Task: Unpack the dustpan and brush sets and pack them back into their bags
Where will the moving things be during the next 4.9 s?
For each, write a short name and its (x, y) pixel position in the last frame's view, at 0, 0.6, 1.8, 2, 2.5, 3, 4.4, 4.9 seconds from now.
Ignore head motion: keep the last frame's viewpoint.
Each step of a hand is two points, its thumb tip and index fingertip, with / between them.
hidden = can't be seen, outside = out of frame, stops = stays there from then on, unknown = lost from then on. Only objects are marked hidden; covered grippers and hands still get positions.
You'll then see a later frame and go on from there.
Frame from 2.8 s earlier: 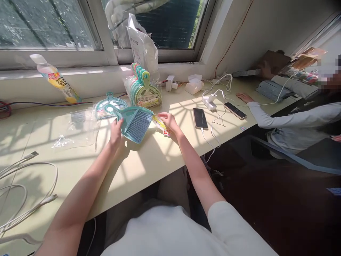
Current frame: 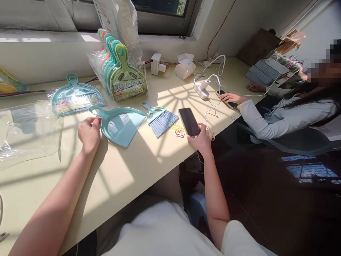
teal dustpan: (120, 125) (122, 124) (117, 125) (116, 125) (115, 126) (115, 126) (123, 120) (115, 131)
small teal hand brush: (160, 119) (160, 119) (160, 119) (160, 119) (160, 119) (160, 119) (154, 122) (145, 117)
black smartphone with charging cable: (189, 122) (187, 135) (190, 126) stops
right hand: (187, 136)/(196, 124) (190, 150)/(194, 134) (190, 110)/(184, 115) (193, 107)/(187, 116) (186, 98)/(179, 108) (183, 100)/(179, 106) (166, 116)/(163, 114) (147, 109)/(154, 109)

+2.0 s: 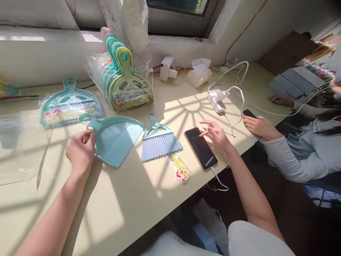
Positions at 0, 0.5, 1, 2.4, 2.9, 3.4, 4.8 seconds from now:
teal dustpan: (115, 139) (114, 140) (113, 141) (122, 133) (112, 147) (112, 149) (112, 161)
small teal hand brush: (158, 139) (158, 139) (158, 139) (158, 141) (149, 132) (155, 134) (114, 161)
right hand: (207, 127)/(198, 133) (200, 114)/(189, 123) (195, 117)/(189, 121) (173, 134)/(170, 131) (152, 123)/(160, 122) (145, 128)/(148, 121) (95, 151)/(101, 146)

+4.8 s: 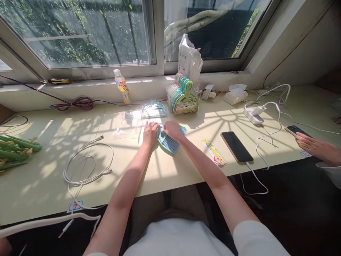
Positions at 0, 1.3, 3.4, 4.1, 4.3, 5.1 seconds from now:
teal dustpan: (168, 141) (164, 130) (160, 117) (167, 119) (165, 119) (163, 126)
small teal hand brush: (170, 141) (166, 130) (161, 117) (167, 119) (166, 118) (163, 125)
colorful paper label: (214, 152) (216, 153) (165, 126) (172, 126) (171, 125) (169, 129)
left hand: (155, 132)/(161, 127) (160, 128)/(159, 126) (162, 130)/(155, 118) (140, 125)/(138, 119) (141, 128)/(139, 125) (147, 133)/(150, 134)
right hand: (162, 131)/(164, 130) (208, 149)/(204, 142) (167, 125)/(168, 124) (170, 124)/(174, 124) (169, 125)/(173, 124) (167, 127)/(171, 125)

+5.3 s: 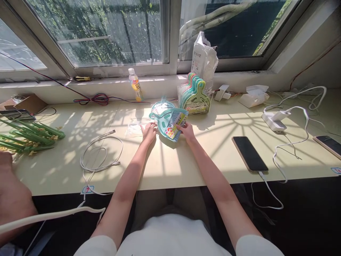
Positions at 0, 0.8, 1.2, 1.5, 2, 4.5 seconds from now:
teal dustpan: (170, 124) (169, 129) (166, 125) (171, 119) (167, 118) (176, 114)
small teal hand brush: (171, 123) (168, 127) (165, 124) (171, 119) (167, 117) (176, 114)
clear plastic bag: (138, 128) (136, 120) (149, 111) (155, 109) (151, 106) (171, 110)
left hand: (155, 131)/(159, 129) (145, 127)/(150, 123) (150, 125)/(155, 119) (150, 121)/(142, 114) (146, 116)/(148, 116) unknown
right hand: (173, 125)/(178, 123) (173, 128)/(177, 126) (170, 128)/(173, 126) (173, 125)/(177, 124) (171, 125)/(176, 124) (184, 120)/(186, 119)

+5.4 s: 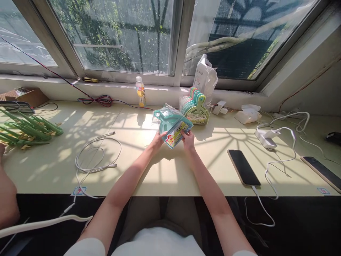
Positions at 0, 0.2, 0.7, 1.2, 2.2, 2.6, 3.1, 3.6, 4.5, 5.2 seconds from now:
teal dustpan: (173, 127) (176, 125) (178, 125) (171, 135) (174, 133) (176, 131) (184, 125) (185, 125) (172, 128) (184, 123)
small teal hand brush: (172, 126) (176, 124) (177, 125) (171, 132) (172, 131) (175, 128) (184, 124) (185, 124) (172, 127) (185, 122)
colorful paper label: (176, 134) (180, 133) (181, 133) (174, 137) (180, 135) (181, 133) (187, 132) (187, 132) (172, 133) (184, 128)
clear plastic bag: (170, 122) (173, 121) (175, 122) (169, 134) (172, 133) (173, 131) (184, 126) (185, 126) (172, 129) (184, 125)
left hand: (169, 131)/(170, 126) (173, 134)/(173, 130) (174, 136)/(159, 124) (170, 135)/(173, 132) (173, 134)/(177, 129) (174, 135)/(178, 127) (174, 127)/(167, 120) (179, 130)/(179, 127) unknown
right hand: (181, 130)/(183, 129) (183, 130)/(185, 130) (184, 131)/(186, 130) (174, 133)/(176, 132) (176, 132)/(177, 133) (179, 132)/(181, 131) (189, 128)/(190, 130) (190, 128)/(191, 128) (179, 130)/(180, 131) (187, 127)/(190, 127)

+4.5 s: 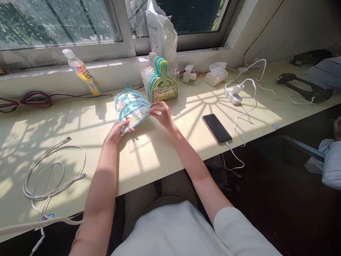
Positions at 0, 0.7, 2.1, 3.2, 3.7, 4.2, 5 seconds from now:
teal dustpan: (134, 113) (147, 103) (164, 83) (164, 85) stops
small teal hand brush: (133, 112) (147, 102) (164, 81) (164, 84) (163, 87) stops
colorful paper label: (136, 119) (148, 109) (165, 91) (164, 95) stops
clear plastic bag: (134, 114) (148, 106) (165, 86) (164, 88) stops
bagged teal dustpan and brush set: (127, 99) (127, 99) (127, 99) (127, 99) (119, 102) (111, 106) (130, 110)
right hand: (148, 112)/(149, 114) (156, 107)/(159, 105) (177, 92)/(176, 88) (173, 100)/(173, 92) (163, 116)/(156, 114) (158, 118)/(150, 116) (144, 114)/(147, 119)

